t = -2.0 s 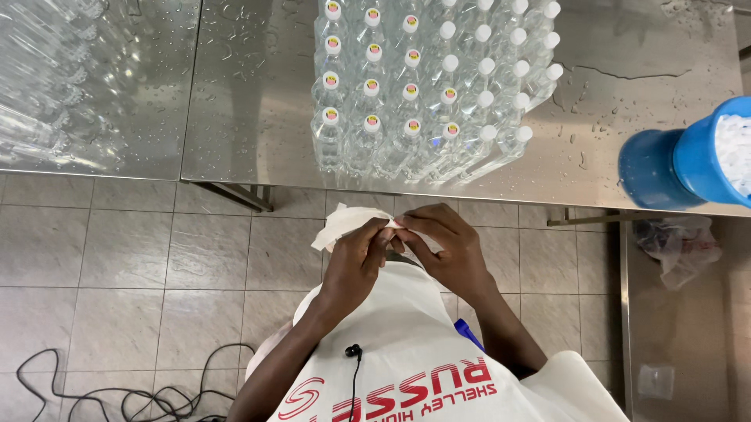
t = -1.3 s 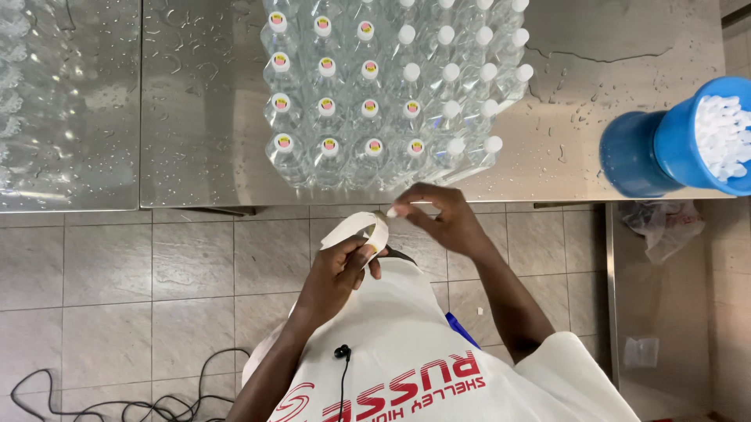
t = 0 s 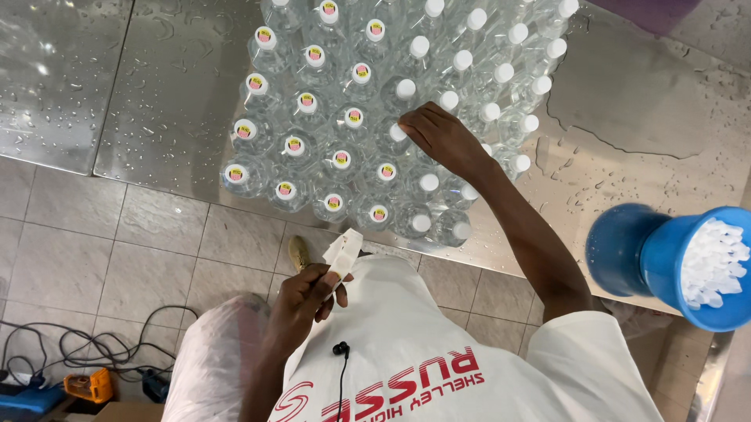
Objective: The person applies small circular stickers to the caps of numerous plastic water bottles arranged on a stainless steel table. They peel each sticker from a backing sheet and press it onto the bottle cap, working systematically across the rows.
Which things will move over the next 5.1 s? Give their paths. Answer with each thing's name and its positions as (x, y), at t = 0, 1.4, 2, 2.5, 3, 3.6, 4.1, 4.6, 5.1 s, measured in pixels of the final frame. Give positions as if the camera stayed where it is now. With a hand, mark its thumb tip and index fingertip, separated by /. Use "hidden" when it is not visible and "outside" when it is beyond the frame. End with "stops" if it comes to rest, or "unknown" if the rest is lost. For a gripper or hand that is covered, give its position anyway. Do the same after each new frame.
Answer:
white sticker backing strip: (346, 252) (309, 241) (315, 244) (288, 253) (319, 243) (330, 231) (334, 229) (331, 231) (325, 237)
round pink and yellow sticker: hidden (300, 256) (309, 264) (320, 268) (350, 256) (409, 86) stops
left hand: (333, 275)/(351, 280) (298, 254)/(318, 255) (299, 276)/(319, 270) (323, 270)/(337, 268) (341, 262)/(351, 269) (325, 260)/(343, 268) (332, 254)/(348, 264) (330, 258)/(344, 269) (320, 266)/(337, 276)
right hand: (405, 128)/(403, 125) (358, 249)/(357, 235) (326, 254)/(332, 244) (329, 275)/(328, 263) (364, 252)/(359, 245) (415, 83)/(411, 82) (412, 91)/(409, 88) (412, 105)/(402, 94) (409, 106)/(404, 86)

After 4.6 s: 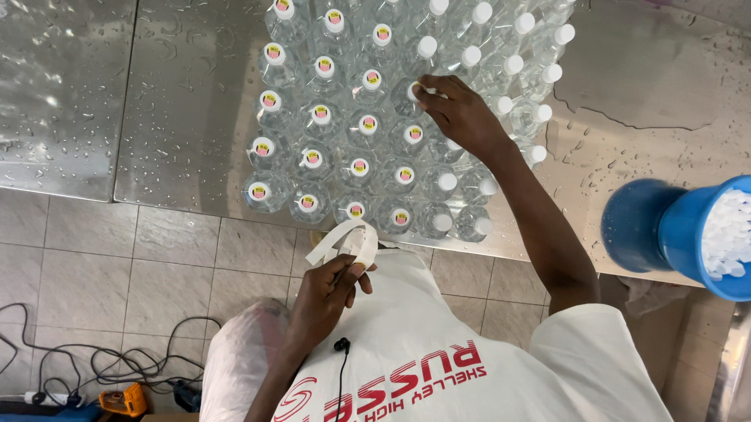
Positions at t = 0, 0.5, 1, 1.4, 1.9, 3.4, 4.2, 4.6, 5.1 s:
white sticker backing strip: (358, 238) (352, 245) (335, 238) (337, 236) (304, 272) (360, 237) (359, 239) (347, 233) (334, 239)
round pink and yellow sticker: hidden hidden (335, 250) (337, 265) (330, 281) (426, 45) stops
round pink and yellow sticker: hidden hidden hidden hidden hidden hidden hidden (339, 243) (337, 264)
left hand: (359, 265)/(374, 274) (351, 274)/(367, 281) (332, 252)/(350, 249) (334, 276)/(352, 268) (331, 291)/(345, 280) (361, 257)/(377, 262) (355, 260)/(371, 265) (334, 243)/(353, 241) (335, 268)/(351, 264)
right hand: (424, 104)/(414, 95) (422, 106)/(415, 86) (383, 232)/(372, 198) (354, 248)/(358, 239) (337, 285)/(334, 276) (429, 40)/(428, 43) (436, 71)/(427, 52) (404, 191)/(390, 166) (356, 249)/(356, 227)

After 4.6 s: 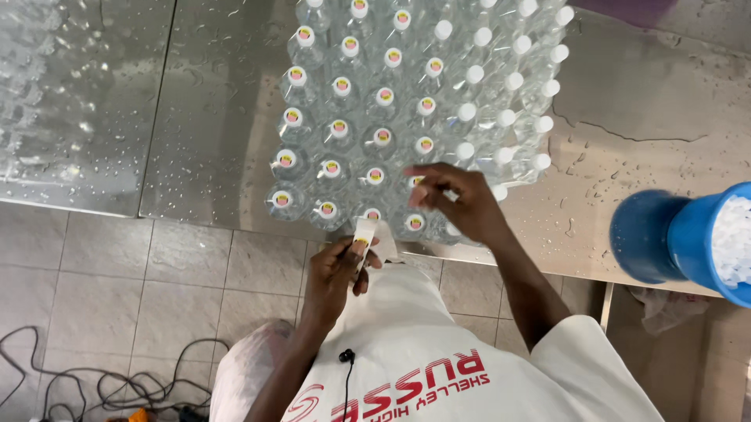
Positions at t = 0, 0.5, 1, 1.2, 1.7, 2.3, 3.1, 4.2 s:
white sticker backing strip: (368, 234) (356, 239) (338, 266) (319, 279) (313, 273) (370, 250) (381, 235) (372, 245)
round pink and yellow sticker: (360, 244) (358, 266) (340, 280) (338, 291) (357, 286) (413, 219) (446, 26) (447, 27)
left hand: (356, 244)/(374, 243) (358, 266)/(373, 263) (336, 285)/(355, 288) (339, 294)/(357, 301) (361, 288)/(370, 299) (377, 273)/(392, 280) (383, 251)/(400, 262) (366, 264)/(385, 273)
right hand: (422, 194)/(409, 170) (377, 250)/(377, 229) (356, 278)/(359, 269) (349, 297)/(346, 285) (370, 289)/(366, 279) (423, 215)/(417, 206) (448, 21)/(447, 25) (452, 49)/(447, 29)

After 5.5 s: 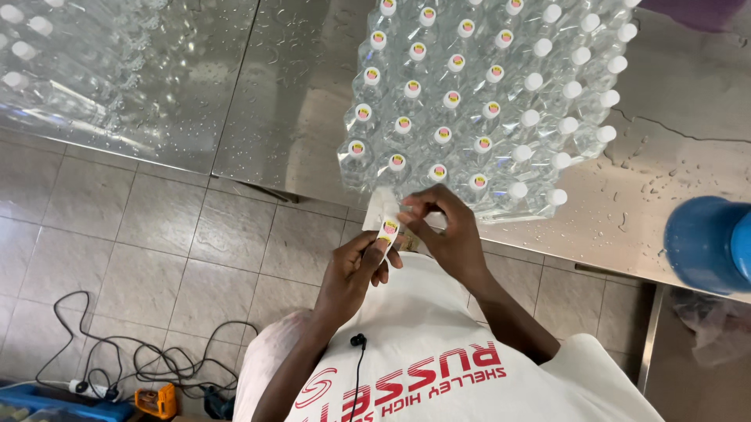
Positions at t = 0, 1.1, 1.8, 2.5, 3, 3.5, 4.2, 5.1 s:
white sticker backing strip: (384, 216) (411, 224) (438, 210) (443, 204) (444, 203) (439, 206) (415, 184) (396, 208)
round pink and yellow sticker: (390, 227) (477, 147) outside outside outside outside stops
round pink and yellow sticker: hidden hidden hidden hidden hidden hidden (413, 194) (415, 221)
left hand: (381, 244)/(400, 241) (404, 252)/(421, 259) (433, 231)/(449, 237) (440, 222)/(455, 230) (441, 219)/(456, 228) (432, 224)/(448, 232) (410, 194)/(430, 195) (408, 233)/(424, 231)
right hand: (401, 216)/(406, 200) (486, 146)/(482, 144) outside outside outside outside (454, 177)/(444, 163) (417, 231)/(418, 216)

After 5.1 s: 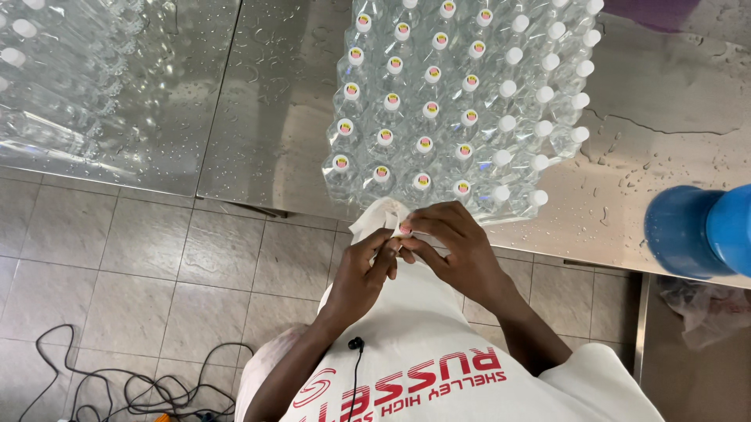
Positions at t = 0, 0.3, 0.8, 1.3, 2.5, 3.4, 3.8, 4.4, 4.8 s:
white sticker backing strip: (381, 218) (372, 231) (414, 218) (420, 204) (426, 194) (419, 202) (403, 186) (402, 202) (391, 215)
round pink and yellow sticker: (401, 230) (409, 230) (439, 198) outside outside stops
round pink and yellow sticker: hidden hidden hidden hidden hidden hidden (395, 194) (412, 203) (404, 220)
left hand: (395, 242)/(411, 239) (407, 240)/(419, 241) (422, 233)/(435, 238) (424, 221)/(439, 230) (426, 203)/(440, 212) (414, 213)/(428, 219) (397, 193)/(411, 197) (404, 225)/(420, 227) (396, 232)/(413, 236)
right hand: (404, 240)/(404, 224) (418, 237)/(415, 228) (448, 200)/(439, 195) outside outside outside (476, 93)/(483, 93) (420, 192)/(426, 180) (404, 232)/(405, 215)

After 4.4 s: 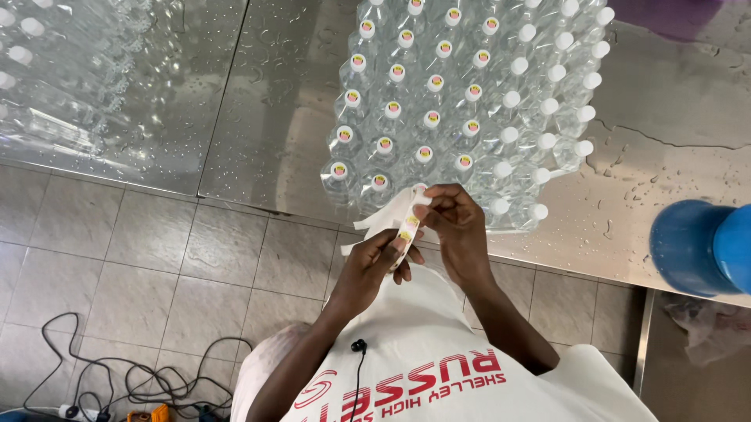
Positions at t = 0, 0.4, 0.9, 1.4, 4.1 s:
white sticker backing strip: (401, 217) (390, 231) (364, 238) (408, 228) (422, 215)
round pink and yellow sticker: (412, 219) (402, 236) (411, 249) (458, 138) hidden
left hand: (402, 241)/(419, 242) (394, 248)/(411, 252) (411, 249)/(424, 257) (413, 245)/(428, 256) (416, 224)/(431, 234)
right hand: (420, 207)/(427, 195) (402, 248)/(403, 231) (419, 249)/(413, 240) (466, 137)/(462, 133) unknown

